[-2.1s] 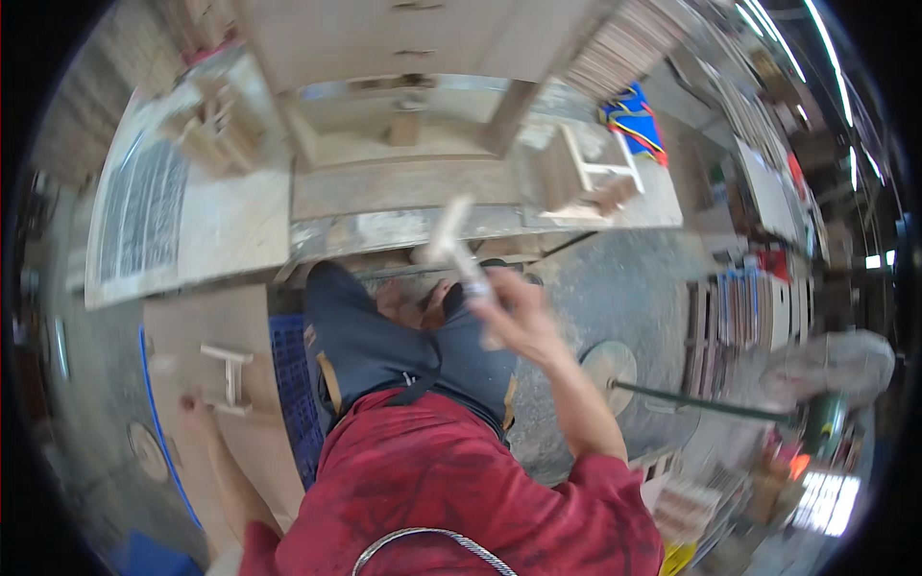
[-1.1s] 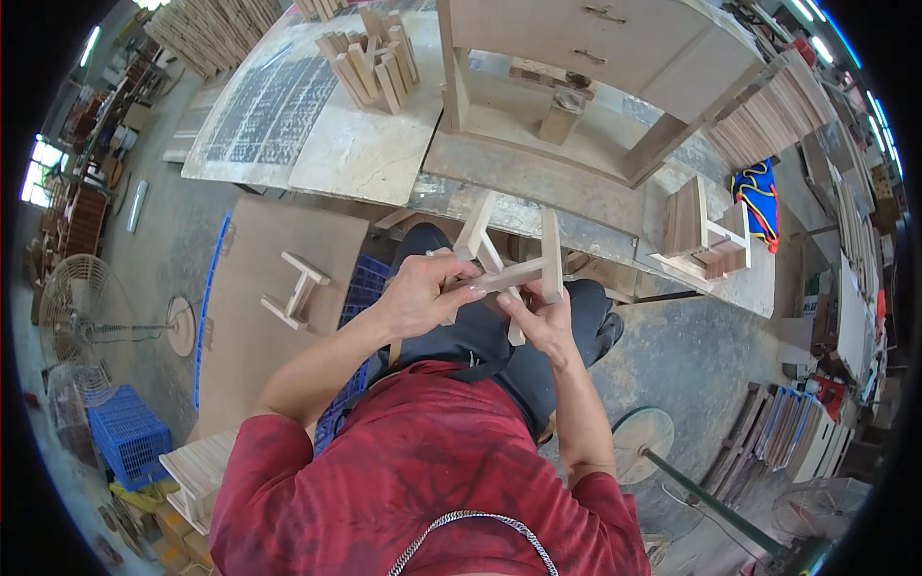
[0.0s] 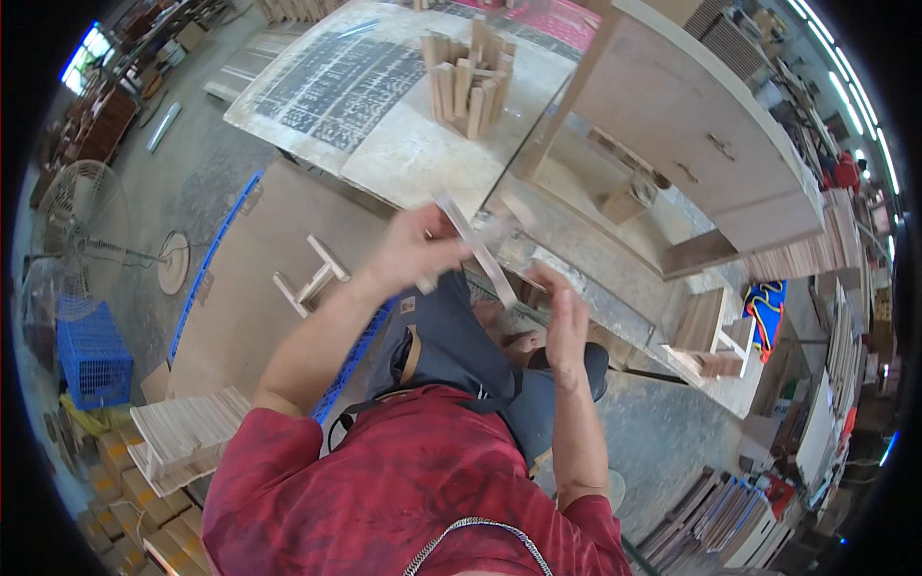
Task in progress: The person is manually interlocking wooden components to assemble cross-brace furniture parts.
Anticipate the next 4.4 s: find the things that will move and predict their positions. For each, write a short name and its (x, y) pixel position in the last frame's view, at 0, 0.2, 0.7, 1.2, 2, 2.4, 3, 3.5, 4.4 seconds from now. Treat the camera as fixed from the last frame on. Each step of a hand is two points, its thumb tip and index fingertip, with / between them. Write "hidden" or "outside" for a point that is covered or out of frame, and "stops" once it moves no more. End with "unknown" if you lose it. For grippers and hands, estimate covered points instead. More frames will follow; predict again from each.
H-shaped wooden piece: (487, 248) (404, 169) (419, 163) (436, 167) stops
H-shaped wooden piece: (478, 252) (412, 167) (422, 168) (439, 168) stops
H-shaped wooden piece: (732, 340) (732, 340) (732, 340) (736, 339) (564, 331) (493, 321) (530, 338) (538, 324) (538, 327)
H-shaped wooden piece: (313, 279) (313, 279) (313, 279) (313, 279) (260, 279) (491, 347) (540, 352) (550, 343) (547, 340)
left hand: (461, 248)/(466, 225) (404, 190)/(411, 176) (400, 197)/(414, 181) (333, 271)/(322, 242) (275, 270)/(275, 273) (472, 362)/(471, 342) (517, 356)/(522, 341) (526, 345)/(528, 334) (528, 347)/(530, 335)
right hand: (552, 291)/(529, 278) (564, 309)/(554, 295) (700, 385)/(705, 377) (729, 364)/(737, 352) (571, 355)/(579, 348) (491, 354)/(492, 337) (523, 364)/(531, 346) (534, 350)/(538, 337) (533, 353)/(536, 339)

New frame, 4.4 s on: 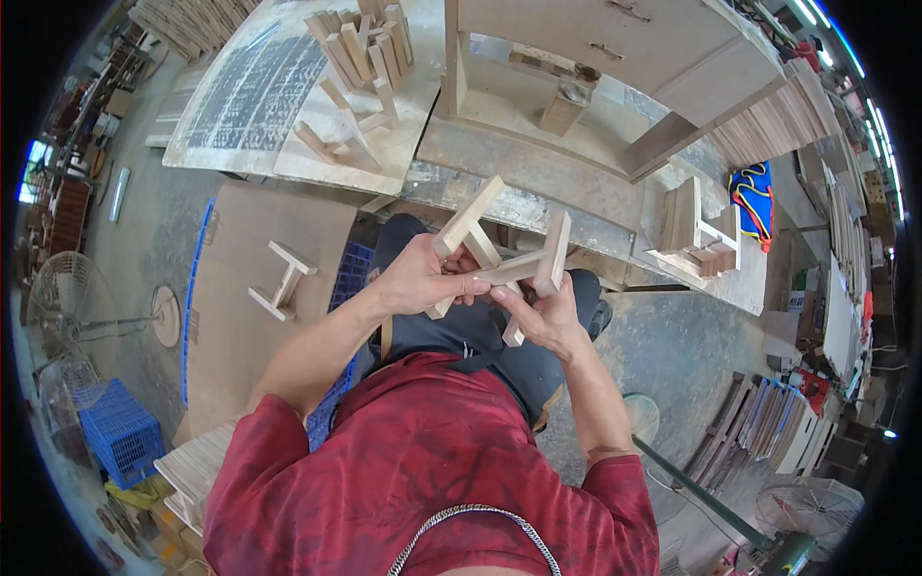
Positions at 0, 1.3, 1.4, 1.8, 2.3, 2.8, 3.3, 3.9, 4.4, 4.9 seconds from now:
H-shaped wooden piece: (490, 261) (494, 260) (486, 259) (457, 210) (467, 229) (249, 127) (308, 138) (316, 103) (323, 127) (334, 128)
H-shaped wooden piece: (504, 272) (501, 255) (494, 253) (466, 201) (476, 221) (227, 133) (304, 134) (314, 100) (324, 123) (338, 125)
left hand: (487, 285)/(489, 272) (489, 269)/(500, 246) (484, 268)/(493, 242) (470, 228)/(467, 214) (481, 238)/(479, 225) (265, 150)/(265, 122) (318, 166)/(326, 150) (358, 169)/(306, 122) (357, 174)/(311, 132) (349, 162)/(329, 147)
right hand: (496, 290)/(497, 275) (528, 244)/(503, 266) (523, 242)/(500, 267) (495, 246)/(493, 209) (494, 268)/(486, 224) (546, 243)/(544, 252) (426, 93)/(421, 82) (402, 75)/(395, 76) (390, 117)/(399, 124) (376, 156)/(397, 132)

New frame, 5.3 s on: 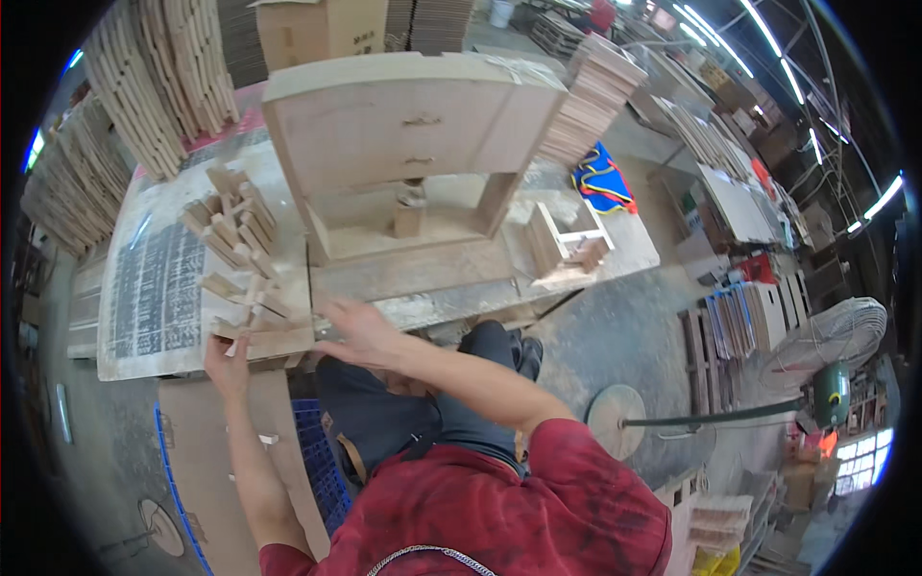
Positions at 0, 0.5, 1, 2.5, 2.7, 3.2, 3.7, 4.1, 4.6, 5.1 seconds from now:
H-shaped wooden piece: (578, 235) (578, 235) (574, 231) (403, 374) (400, 376) (389, 372) (408, 373) (401, 369) (394, 363) (388, 356)
H-shaped wooden piece: (255, 455) (255, 455) (249, 451) (424, 379) (424, 378) (400, 371) (425, 372) (416, 362) (405, 352) (396, 349)
left hand: (245, 333)/(230, 324) (253, 466)/(230, 468) (261, 478)/(257, 478) (412, 403)/(403, 394) (407, 399)/(403, 393) (390, 388)/(388, 387) (417, 392)/(406, 365) (409, 379)/(399, 357) (402, 379)/(394, 358) (392, 375)/(382, 352)
right hand: (329, 336)/(331, 311) (606, 247)/(606, 234) (598, 237)/(599, 226) (430, 393)/(423, 373) (429, 393)/(421, 375) (418, 391)/(409, 378) (427, 380)/(421, 371) (416, 360)/(418, 375) (429, 374)/(418, 354) (450, 362)/(441, 344)

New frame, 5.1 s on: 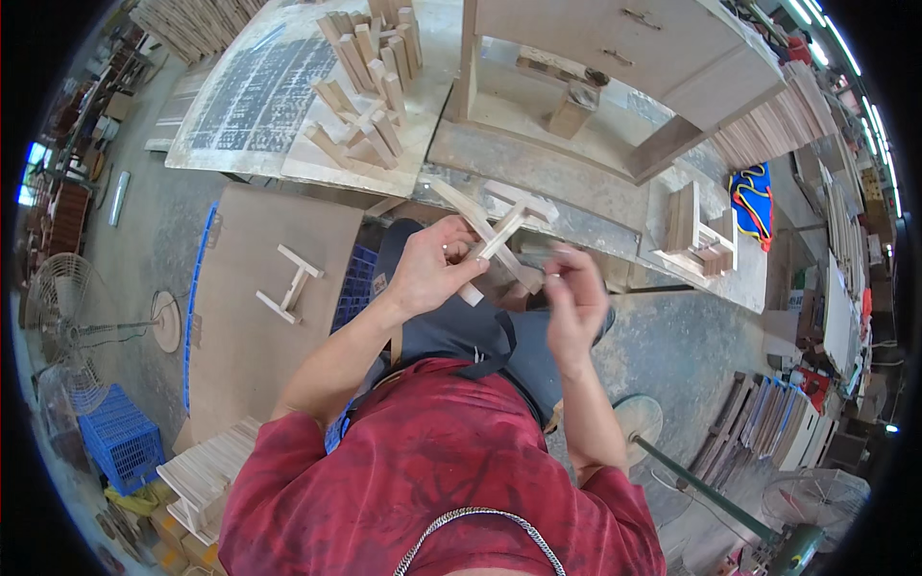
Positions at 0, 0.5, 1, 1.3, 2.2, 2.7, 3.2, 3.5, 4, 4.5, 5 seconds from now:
H-shaped wooden piece: (490, 239) (415, 226) (241, 115) (312, 85) (338, 118) (341, 119) (341, 122) (352, 121) stops
H-shaped wooden piece: (498, 238) (424, 218) (246, 113) (318, 83) (343, 116) (346, 117) (347, 120) (356, 121) stops
H-shaped wooden piece: (716, 235) (716, 235) (716, 235) (716, 235) (716, 235) (716, 235) (716, 235) (716, 235) (716, 235) (732, 215) (626, 255)
left hand: (483, 261)/(484, 233) (431, 232)/(425, 220) (304, 180)/(296, 174) (320, 172)/(312, 163) (372, 160)/(341, 124) (375, 159)/(347, 131) (369, 155)/(346, 136) (386, 157)/(361, 140) (292, 213)/(260, 201) (307, 305)/(290, 297) (308, 301)/(306, 299)
right hand: (548, 279)/(549, 255) (577, 235)/(564, 231) (420, 75)/(418, 65) (391, 64)/(393, 57) (405, 100)/(412, 93) (397, 90)/(410, 88) (391, 99)/(402, 88) (473, 168)/(484, 150) (721, 253)/(726, 233) (738, 258)/(749, 258) (648, 298)/(664, 295)

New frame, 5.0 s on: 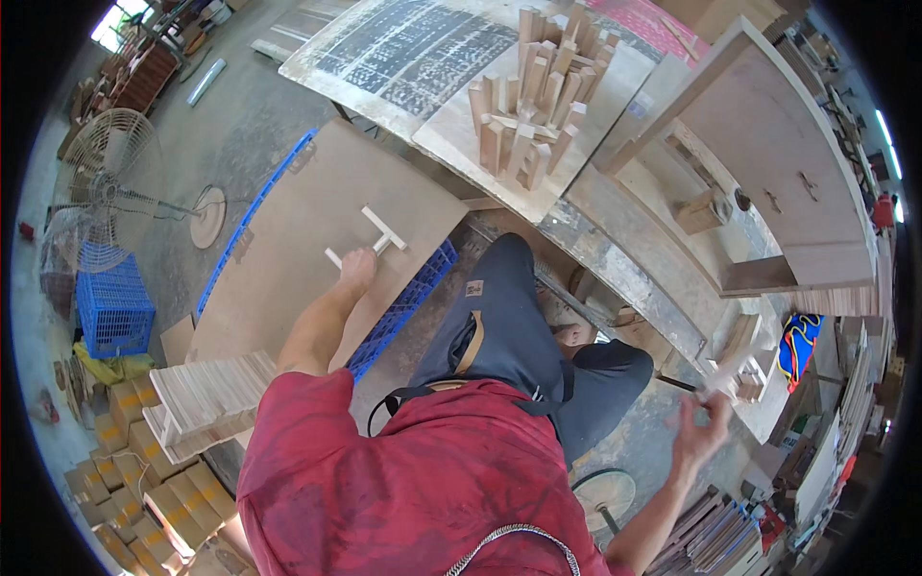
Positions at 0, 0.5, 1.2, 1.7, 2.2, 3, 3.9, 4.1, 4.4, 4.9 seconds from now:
H-shaped wooden piece: (725, 374) (621, 349) (600, 350) (611, 339) (615, 345) (620, 336) (608, 315) (608, 315) (575, 277) (566, 267)
H-shaped wooden piece: (366, 246) (261, 243) (604, 367) (613, 354) (621, 365) (632, 359) (616, 317) (615, 317) (578, 281) (577, 284)
left hand: (366, 266)/(364, 263) (280, 245)/(286, 240) (576, 371)/(578, 358) (589, 355)/(583, 345) (595, 367)/(594, 350) (601, 358)/(618, 334) (595, 333)/(607, 317) (592, 332)/(607, 317) (561, 297)/(572, 281) (552, 303)/(570, 279)
right hand: (691, 396)/(705, 398) (595, 363)/(610, 355) (573, 380)/(594, 352) (586, 368)/(596, 346) (593, 379)/(606, 355) (618, 358)/(621, 348) (596, 346)/(618, 318) (598, 352)/(609, 327) (622, 336)/(626, 322) (673, 291)/(649, 278)

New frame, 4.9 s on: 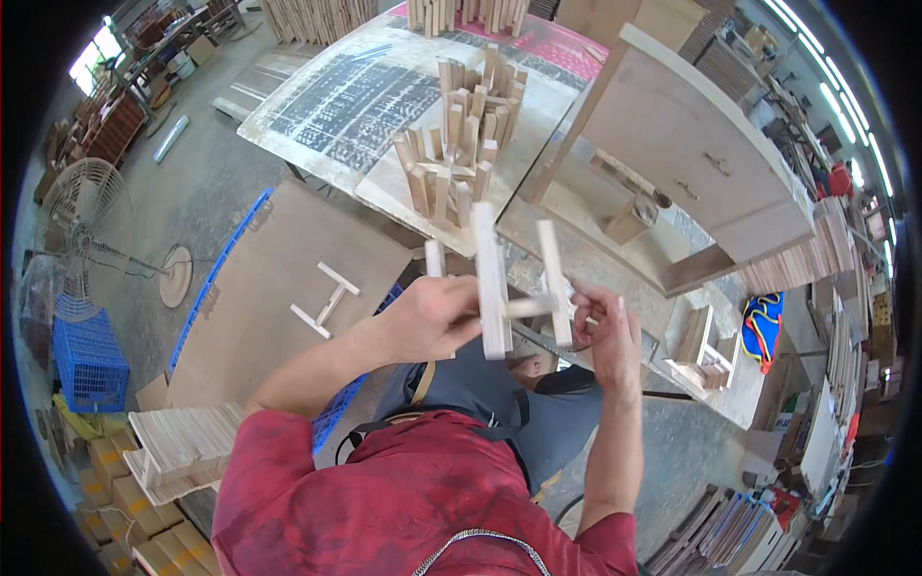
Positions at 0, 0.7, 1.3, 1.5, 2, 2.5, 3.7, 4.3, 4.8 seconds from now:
H-shaped wooden piece: (491, 288) (445, 115) (448, 124) (454, 124) (452, 140) (447, 167) stops
H-shaped wooden piece: (507, 304) (451, 115) (455, 122) (460, 123) (458, 139) (453, 166) stops
H-shaped wooden piece: (719, 354) (719, 354) (719, 354) (719, 354) (719, 354) (719, 354) (719, 354) (715, 350) (709, 408)
H-shaped wooden piece: (327, 301) (327, 301) (327, 301) (327, 301) (327, 301) (327, 301) (327, 301) (327, 304) (255, 299)
left hand: (482, 322)/(495, 298) (435, 222)/(398, 184) (449, 215)/(426, 182) (450, 216)/(428, 185) (449, 214)/(429, 187) (463, 229)/(424, 180) (406, 216)/(372, 185) (333, 324)/(321, 310) (261, 291)/(268, 292)
right hand: (603, 297)/(580, 290) (519, 92)/(516, 86) (518, 100)/(515, 95) (528, 106)/(521, 102) (516, 125)/(511, 119) (511, 142)/(512, 155) (719, 373)/(723, 364) (722, 371)/(731, 361) (684, 416)/(694, 416)

